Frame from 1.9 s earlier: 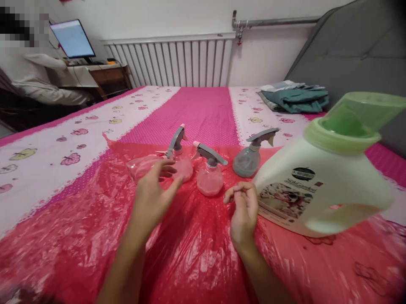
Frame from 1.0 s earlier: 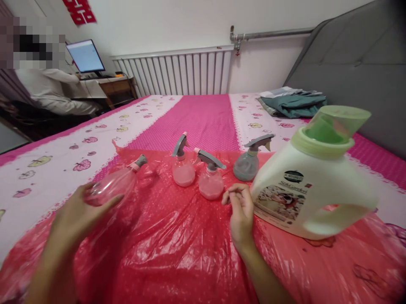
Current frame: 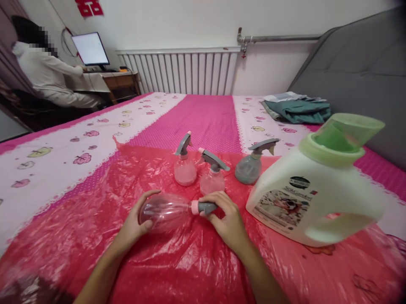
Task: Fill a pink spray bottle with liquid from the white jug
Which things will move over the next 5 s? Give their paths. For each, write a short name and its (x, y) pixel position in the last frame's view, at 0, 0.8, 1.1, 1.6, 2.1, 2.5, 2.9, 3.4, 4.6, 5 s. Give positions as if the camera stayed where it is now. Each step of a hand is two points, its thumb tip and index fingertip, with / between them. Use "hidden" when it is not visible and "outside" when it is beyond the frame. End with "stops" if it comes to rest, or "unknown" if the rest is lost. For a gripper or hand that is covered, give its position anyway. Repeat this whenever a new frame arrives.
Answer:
clear pink spray bottle body: (165, 211) (169, 218) (169, 217) (170, 219) (166, 218) (167, 211) (165, 214) (166, 214) (163, 212) (164, 216)
grey spray head with pink collar and tube: (206, 208) (208, 214) (208, 213) (210, 214) (205, 218) (207, 215) (207, 216) (202, 215) (208, 223) (209, 222)
left hand: (153, 222)/(158, 193) (169, 237)/(162, 199) (168, 236)/(161, 199) (170, 239)/(161, 201) (157, 221)/(160, 201) (152, 231)/(154, 191) (162, 238)/(152, 194) (162, 233)/(153, 194) (168, 223)/(158, 192) (168, 234)/(155, 194)
right hand: (202, 209)/(200, 205) (193, 217)/(196, 208) (194, 217)/(198, 209) (199, 219)/(200, 212) (202, 215)/(199, 220) (195, 217)/(199, 212) (193, 222)/(200, 212) (196, 218)/(196, 216) (193, 222)/(199, 217) (192, 226)/(200, 215)

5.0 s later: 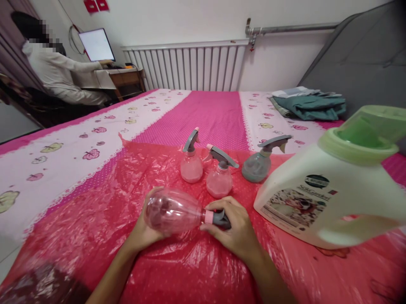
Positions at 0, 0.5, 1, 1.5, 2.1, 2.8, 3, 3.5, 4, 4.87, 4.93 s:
clear pink spray bottle body: (173, 211) (172, 210) (166, 204) (169, 207) (175, 204) (169, 198) (165, 194) (153, 192) (144, 188) stops
grey spray head with pink collar and tube: (218, 219) (209, 216) (213, 212) (214, 224) (218, 221) (218, 218) (219, 218) (220, 220) (217, 219) (190, 209) (188, 211)
left hand: (175, 229)/(163, 189) (171, 225)/(161, 193) (152, 216)/(157, 191) (156, 220)/(161, 193) (178, 223)/(158, 186) (173, 206)/(162, 187) (169, 201)/(153, 184) (162, 197)/(139, 182) (157, 194)/(133, 184) (155, 195)/(136, 186) (155, 195)/(136, 186)
right hand: (201, 222)/(209, 211) (204, 216)/(203, 215) (211, 211)/(205, 216) (205, 217)/(202, 216) (211, 213)/(207, 213) (209, 209)/(206, 207) (212, 208)/(210, 207) (213, 206)/(209, 206) (211, 207)/(205, 207) (194, 212)/(180, 191) (192, 214)/(179, 192)

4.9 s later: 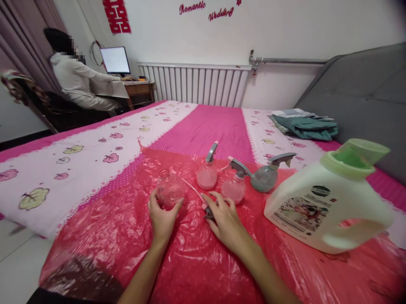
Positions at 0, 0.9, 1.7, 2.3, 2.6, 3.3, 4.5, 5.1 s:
clear pink spray bottle body: (171, 190) (200, 198) (271, 228) (269, 221) (268, 222) (274, 217) stops
grey spray head with pink collar and tube: (209, 212) (222, 209) stops
white detergent jug with green neck: (327, 204) (327, 204) (335, 209) (333, 219) (336, 217) (336, 208) (361, 236) (356, 234)
translucent green jug cap: (362, 153) (362, 153) (358, 167) (353, 190) (363, 186) (365, 165) outside (368, 199)
left hand: (180, 196)/(162, 188) (192, 207)/(180, 189) (241, 248)/(230, 213) (236, 236)/(225, 210) (234, 236)/(226, 211) (232, 236)/(226, 210) outside/(370, 209) (357, 184)/(332, 185)

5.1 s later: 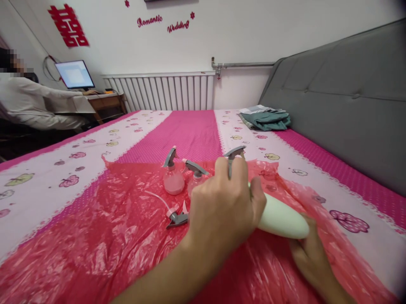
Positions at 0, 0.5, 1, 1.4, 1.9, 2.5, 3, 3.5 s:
white detergent jug with green neck: (276, 215) (277, 216) (278, 217) (271, 221) (275, 223) (268, 213) (275, 210) (273, 216)
translucent green jug cap: (246, 187) (245, 192) (249, 201) (239, 216) (246, 212) (158, 193) (143, 216) (144, 213)
left hand: (251, 175)/(241, 179) (243, 210)/(271, 185) (257, 228)/(277, 190) (267, 217)/(242, 191) (250, 225)/(272, 200) (152, 192)/(149, 186) (139, 217)/(133, 213) (146, 229)/(136, 219)
right hand: (288, 229)/(288, 217) (290, 226)/(291, 217) (291, 227)/(290, 215) (290, 232)/(287, 220) (292, 231)/(289, 217) (287, 224)/(289, 215) (288, 224)/(292, 216) (287, 230)/(304, 212)

